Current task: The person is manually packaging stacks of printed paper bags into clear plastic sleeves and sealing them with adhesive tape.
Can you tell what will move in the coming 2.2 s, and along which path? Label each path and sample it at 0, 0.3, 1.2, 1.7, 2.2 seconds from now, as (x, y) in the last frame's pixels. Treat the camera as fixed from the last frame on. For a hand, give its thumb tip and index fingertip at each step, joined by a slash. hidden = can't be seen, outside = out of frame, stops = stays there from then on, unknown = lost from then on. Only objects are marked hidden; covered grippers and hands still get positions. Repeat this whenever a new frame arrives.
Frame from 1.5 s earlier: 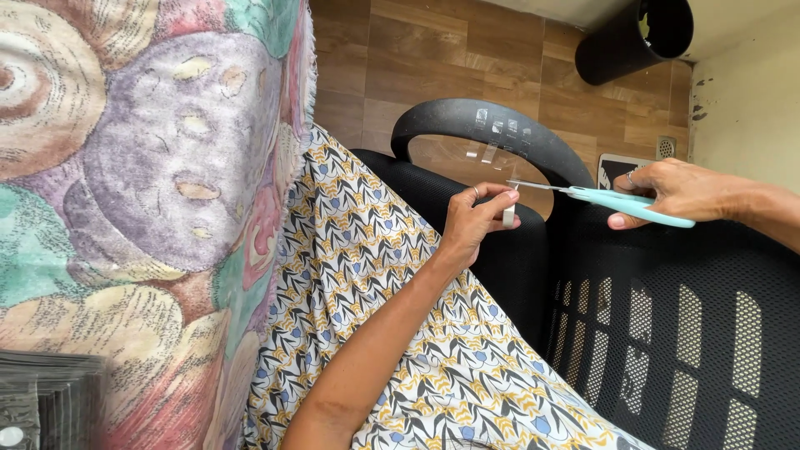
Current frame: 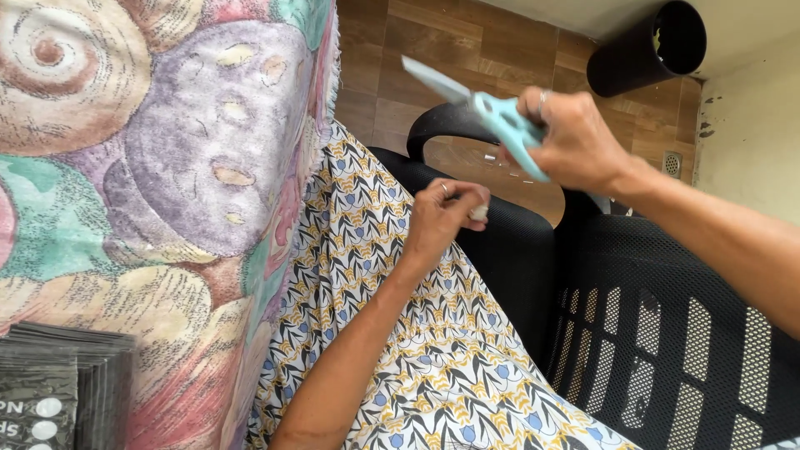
light blue scissors: (490, 110) (444, 73) (574, 193) (545, 191) (534, 100)
small roll of clear tape: (478, 211) (467, 174) (462, 196) (462, 196) (442, 221)
left hand: (486, 195)/(486, 191) (472, 152)/(470, 172) (471, 175)/(464, 190) (472, 177)/(471, 179) (455, 197)/(453, 189)
right hand: (499, 153)/(524, 138) (484, 104)/(489, 87) (586, 220)/(621, 221) (554, 221)/(585, 221) (545, 147)/(538, 130)

